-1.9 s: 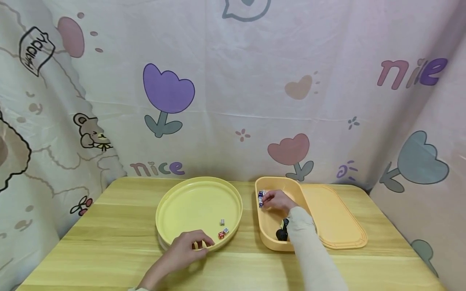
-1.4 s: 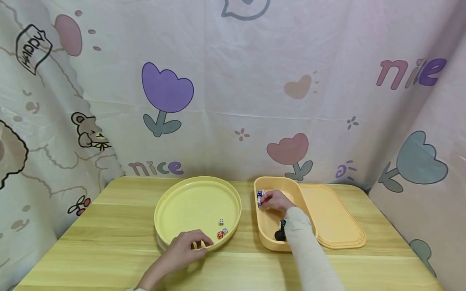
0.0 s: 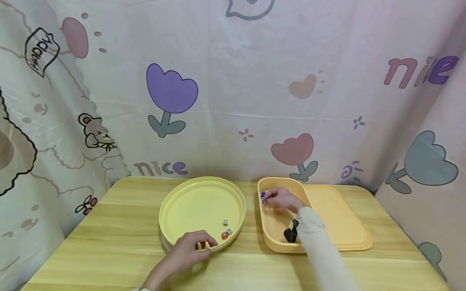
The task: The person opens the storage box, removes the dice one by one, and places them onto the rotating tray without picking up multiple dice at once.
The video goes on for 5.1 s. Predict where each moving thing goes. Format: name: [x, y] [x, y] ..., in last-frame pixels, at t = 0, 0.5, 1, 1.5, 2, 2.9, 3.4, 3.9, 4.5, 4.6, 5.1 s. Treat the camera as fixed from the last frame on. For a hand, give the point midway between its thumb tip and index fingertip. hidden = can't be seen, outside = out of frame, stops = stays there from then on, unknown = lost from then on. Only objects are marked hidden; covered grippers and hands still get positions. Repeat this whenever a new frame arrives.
dark blue die: [264, 200] [264, 195] [254, 197] [236, 205] [234, 208] [232, 225] stops
right hand: [261, 204] [260, 199] [249, 200] [231, 208] [229, 211] [230, 207] [229, 207] [231, 207] [258, 180] [261, 177] [269, 183]

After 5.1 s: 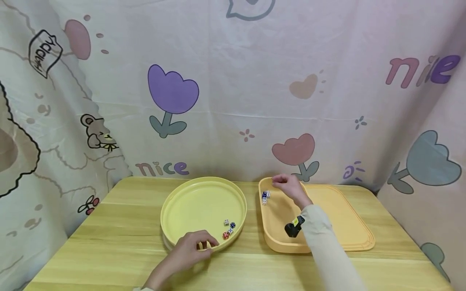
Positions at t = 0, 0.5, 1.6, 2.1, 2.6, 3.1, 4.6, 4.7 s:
white die: [268, 194] [268, 194] [268, 194] [269, 194] [275, 191] [276, 187] [222, 210] [223, 210]
right hand: [270, 184] [269, 192] [265, 200] [265, 200] [271, 193] [272, 189] [217, 213] [217, 214]

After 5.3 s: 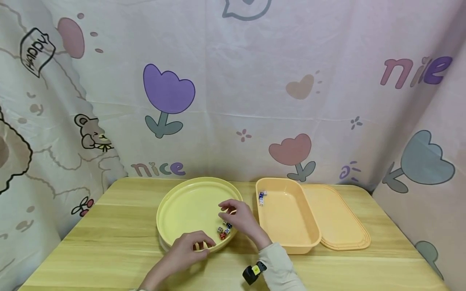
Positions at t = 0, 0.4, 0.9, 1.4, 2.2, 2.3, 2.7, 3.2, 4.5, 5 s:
right hand: [214, 213] [215, 212] [215, 211] [216, 208] [236, 177] [240, 175] [255, 178] [260, 189] [262, 198] [263, 191]

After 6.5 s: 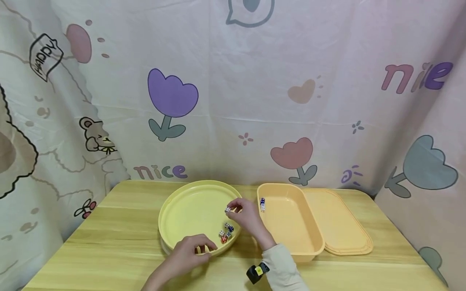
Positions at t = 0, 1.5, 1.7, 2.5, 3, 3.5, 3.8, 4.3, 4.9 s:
white die: [228, 210] [220, 213] [216, 233] stops
right hand: [222, 212] [214, 215] [214, 214] [215, 212] [231, 182] [257, 183] [261, 191] [263, 203] [260, 212]

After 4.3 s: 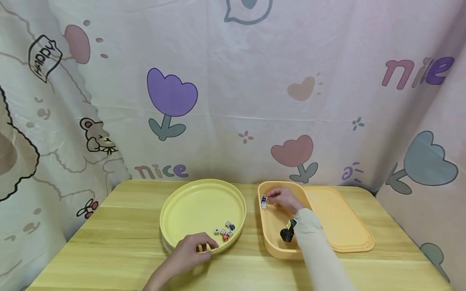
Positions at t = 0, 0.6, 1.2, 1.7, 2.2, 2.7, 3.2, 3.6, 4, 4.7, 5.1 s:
white die: [264, 206] [264, 206] [264, 205] [264, 201] [265, 187] [236, 200] [223, 209] [174, 224] stops
right hand: [264, 201] [261, 210] [261, 210] [262, 204] [261, 192] [231, 203] [218, 213] [219, 214] [220, 212] [220, 212] [224, 201]

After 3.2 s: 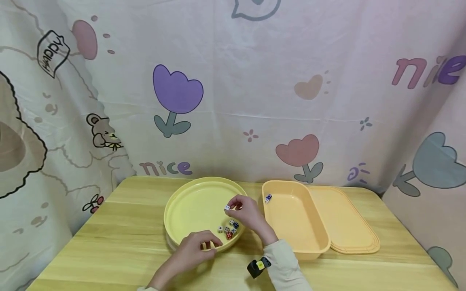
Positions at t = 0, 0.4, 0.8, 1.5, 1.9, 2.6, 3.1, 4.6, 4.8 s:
white die: [227, 208] [179, 221] stops
right hand: [222, 211] [223, 212] [224, 210] [224, 210] [228, 199] [258, 181] [264, 195] [264, 202] [266, 203]

